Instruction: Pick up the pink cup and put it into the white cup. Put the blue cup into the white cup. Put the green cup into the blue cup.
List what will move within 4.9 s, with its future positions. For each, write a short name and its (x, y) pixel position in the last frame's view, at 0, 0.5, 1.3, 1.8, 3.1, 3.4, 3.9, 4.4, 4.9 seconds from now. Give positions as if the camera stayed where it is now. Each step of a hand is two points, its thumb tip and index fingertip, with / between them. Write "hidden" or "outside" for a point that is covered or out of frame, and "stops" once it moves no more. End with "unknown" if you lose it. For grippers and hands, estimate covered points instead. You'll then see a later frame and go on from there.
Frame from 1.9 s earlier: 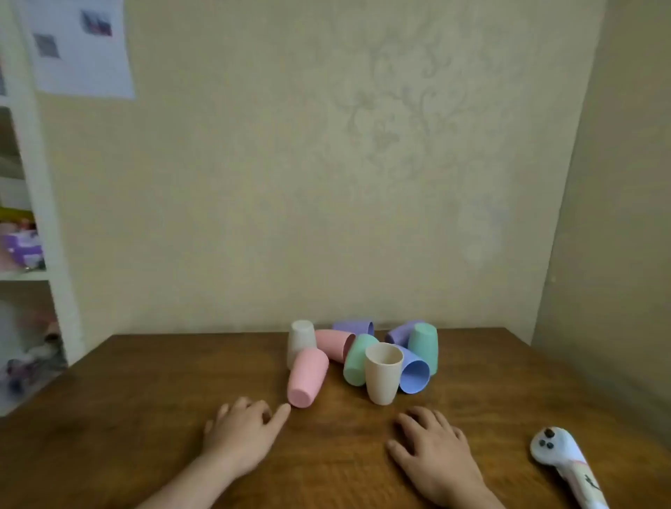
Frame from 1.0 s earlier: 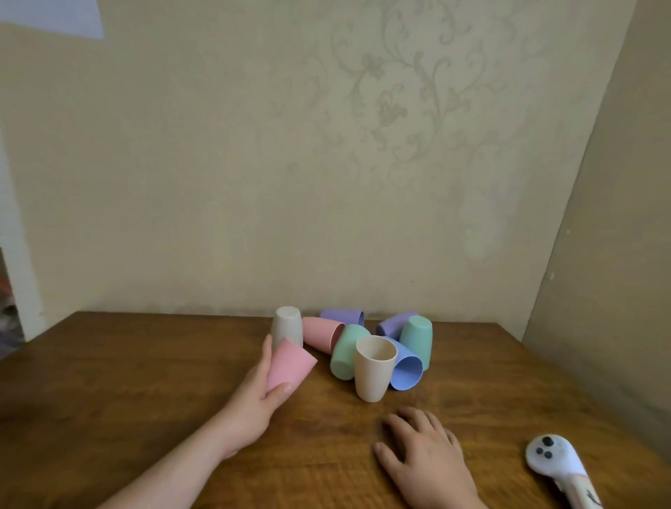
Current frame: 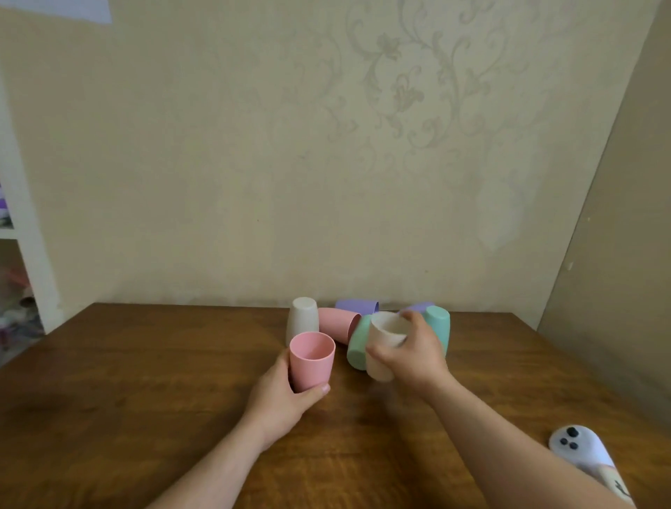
pink cup: (311, 361) (312, 379) (327, 362) (334, 368) (353, 395) (355, 395) (354, 375) (356, 377) (347, 394)
white cup: (385, 344) (319, 334) (328, 333) (336, 338) (345, 351) (340, 353) (351, 340) (351, 340) (346, 354)
blue cup: (424, 354) (424, 354) (411, 347) (416, 361) (361, 299) (360, 312) (357, 308) (358, 308) (353, 321)
green cup: (437, 326) (437, 326) (437, 326) (437, 326) (437, 326) (437, 326) (426, 332) (439, 349) (425, 356)
left hand: (329, 387)/(304, 349) (335, 388)/(316, 355) (354, 369)/(312, 328) (369, 387)/(322, 331) (371, 354)/(344, 333) (364, 362)/(344, 342) (373, 352)/(339, 327) (373, 351)/(343, 327) (371, 372)/(341, 329)
right hand: (366, 338)/(397, 315) (296, 354)/(327, 309) (396, 376)/(405, 339) (409, 362)/(423, 325) (334, 304)/(359, 277) (332, 327)/(358, 298) (420, 338)/(425, 299) (431, 353)/(458, 339) (408, 352)/(424, 338)

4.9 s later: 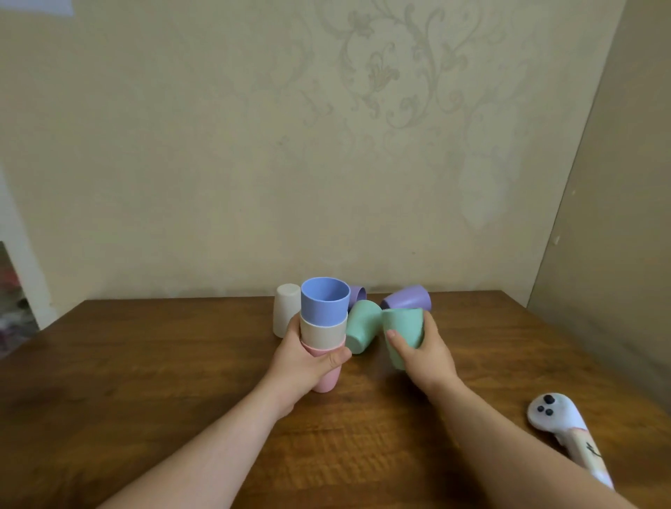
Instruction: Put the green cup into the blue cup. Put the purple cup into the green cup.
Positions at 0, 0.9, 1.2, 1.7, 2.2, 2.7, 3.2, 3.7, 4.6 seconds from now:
white cup: (323, 335) hidden hidden (323, 328) (329, 337) (342, 338) (342, 338) (342, 338) (334, 332)
blue cup: (325, 301) (330, 302) (321, 313) (330, 309) (336, 319) (346, 317) (346, 317) (346, 317) (337, 310)
green cup: (403, 334) (370, 237) (330, 276) (332, 277) (337, 284) stops
purple cup: (408, 299) (408, 299) (408, 299) (422, 337) (424, 356) (408, 353) (412, 313) (337, 246) (339, 250)
white cup: (287, 309) (287, 309) (287, 309) (287, 309) (287, 309) (287, 309) (287, 309) (287, 309) (280, 322)
left hand: (350, 351)/(321, 312) (357, 310)/(325, 287) (354, 317)/(330, 294) (354, 316)/(326, 293) (358, 323)/(327, 298) (362, 288)/(304, 255) (357, 283)/(324, 260) (363, 307)/(335, 273) (285, 311)/(286, 295)
right hand: (388, 331)/(405, 317) (355, 234)/(376, 223) (309, 295)/(329, 270) (435, 353)/(425, 310) (427, 383)/(434, 341) (386, 352)/(408, 299) (385, 296)/(417, 281) (305, 255)/(333, 233) (311, 342)/(333, 304)

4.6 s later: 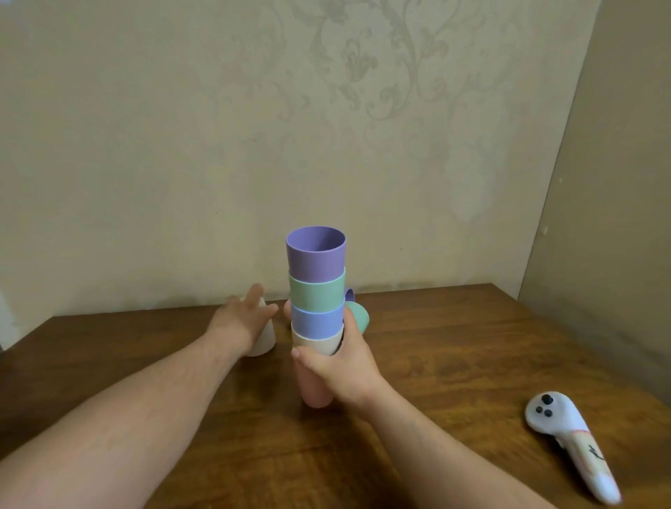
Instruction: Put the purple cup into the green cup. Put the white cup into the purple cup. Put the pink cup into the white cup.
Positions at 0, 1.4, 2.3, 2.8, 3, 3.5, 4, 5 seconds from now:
pink cup: (313, 385) (303, 400) (246, 385) stops
white cup: (317, 344) (300, 351) (284, 340) stops
blue cup: (317, 322) (307, 322) (282, 317) stops
green cup: (317, 294) (306, 298) (269, 286) stops
purple cup: (316, 255) (301, 261) (259, 255) stops
white cup: (261, 332) (263, 172) (236, 219) stops
pink cup: (288, 310) (288, 310) (288, 310) (288, 310) (310, 305) (357, 295) (372, 358) (258, 174)
left hand: (267, 319)/(269, 301) (302, 187)/(280, 171) (313, 309)/(293, 277) (264, 295)/(245, 271) (281, 290)/(260, 266) (284, 287)/(257, 268) (306, 276)/(257, 242) (296, 239)/(260, 209)
right hand: (294, 354)/(316, 311) (284, 323)/(313, 286) (331, 367)/(323, 304) (284, 358)/(281, 312) (291, 344)/(294, 326) (359, 290)/(384, 255) (353, 356)/(382, 326) (229, 183)/(276, 155)

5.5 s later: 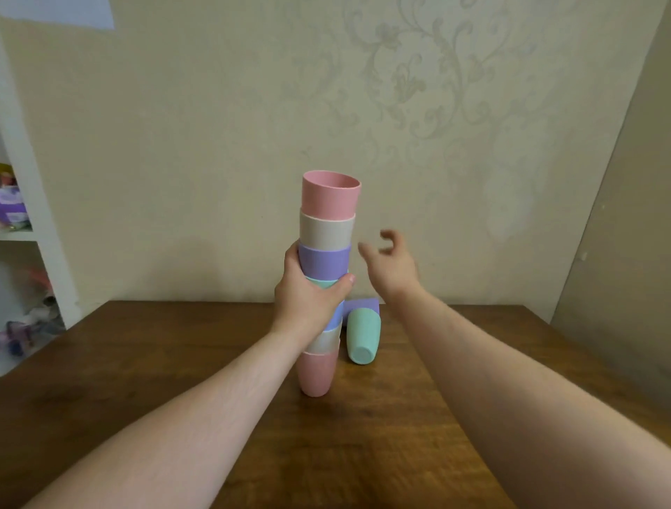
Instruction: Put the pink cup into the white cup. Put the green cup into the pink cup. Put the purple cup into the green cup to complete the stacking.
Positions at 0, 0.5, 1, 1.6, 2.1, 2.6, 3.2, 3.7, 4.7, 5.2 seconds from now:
green cup: (363, 335) (358, 336) (376, 342) (376, 356) (377, 357) (378, 353) (334, 129) (335, 153) (324, 155) (324, 155)
purple cup: (362, 305) (362, 305) (362, 305) (362, 305) (362, 305) (362, 305) (362, 305) (362, 305) (353, 303) (376, 339)
left hand: (349, 275)/(310, 244) (350, 274)/(313, 244) (350, 274)/(312, 244) (347, 297)/(310, 265) (361, 251)/(298, 213) (358, 205)/(324, 190) (357, 201)/(333, 193) (353, 277)/(310, 239) (339, 267)/(310, 245) (347, 280)/(314, 248)
right hand: (359, 240)/(382, 233) (362, 366)/(369, 311) (367, 358)/(388, 307) (360, 375)/(388, 322) (360, 377)/(385, 325) (360, 363)/(387, 324) (303, 158)/(344, 104) (312, 186)/(344, 144) (352, 320)/(358, 301) (361, 351)/(381, 317)

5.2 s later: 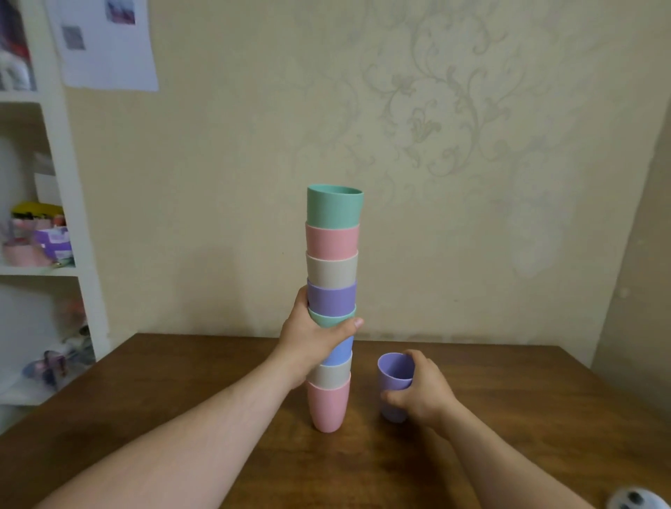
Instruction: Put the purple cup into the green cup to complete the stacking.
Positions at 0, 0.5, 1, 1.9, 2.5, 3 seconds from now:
pink cup: (328, 407) (328, 407) (328, 407) (330, 408) (347, 371) (347, 348)
white cup: (331, 375) (331, 375) (331, 375) (329, 372) (349, 347) (349, 326)
blue cup: (339, 353) (339, 353) (339, 353) (327, 352) (350, 324) (351, 304)
green cup: (331, 319) (331, 319) (331, 319) (326, 327) (352, 304) (352, 286)
purple cup: (331, 300) (331, 300) (331, 300) (328, 299) (352, 281) (351, 265)
white cup: (331, 273) (331, 273) (331, 273) (328, 272) (352, 256) (351, 245)
pink cup: (332, 242) (332, 242) (332, 242) (328, 243) (352, 232) (351, 222)
green cup: (334, 207) (334, 207) (334, 207) (329, 211) (350, 204) (349, 196)
purple cup: (395, 384) (398, 398) (385, 76) (326, 173) (349, 173) (348, 171)
left hand: (364, 323)/(331, 289) (372, 200)/(337, 198) (371, 223)/(342, 203) (350, 386)/(328, 339) (355, 394)/(343, 354) (353, 363)/(341, 335)
right hand: (380, 396)/(401, 359) (381, 408)/(407, 364) (366, 68)/(403, 75) (326, 319)/(358, 277) (341, 374)/(353, 345) (343, 346)/(358, 328)

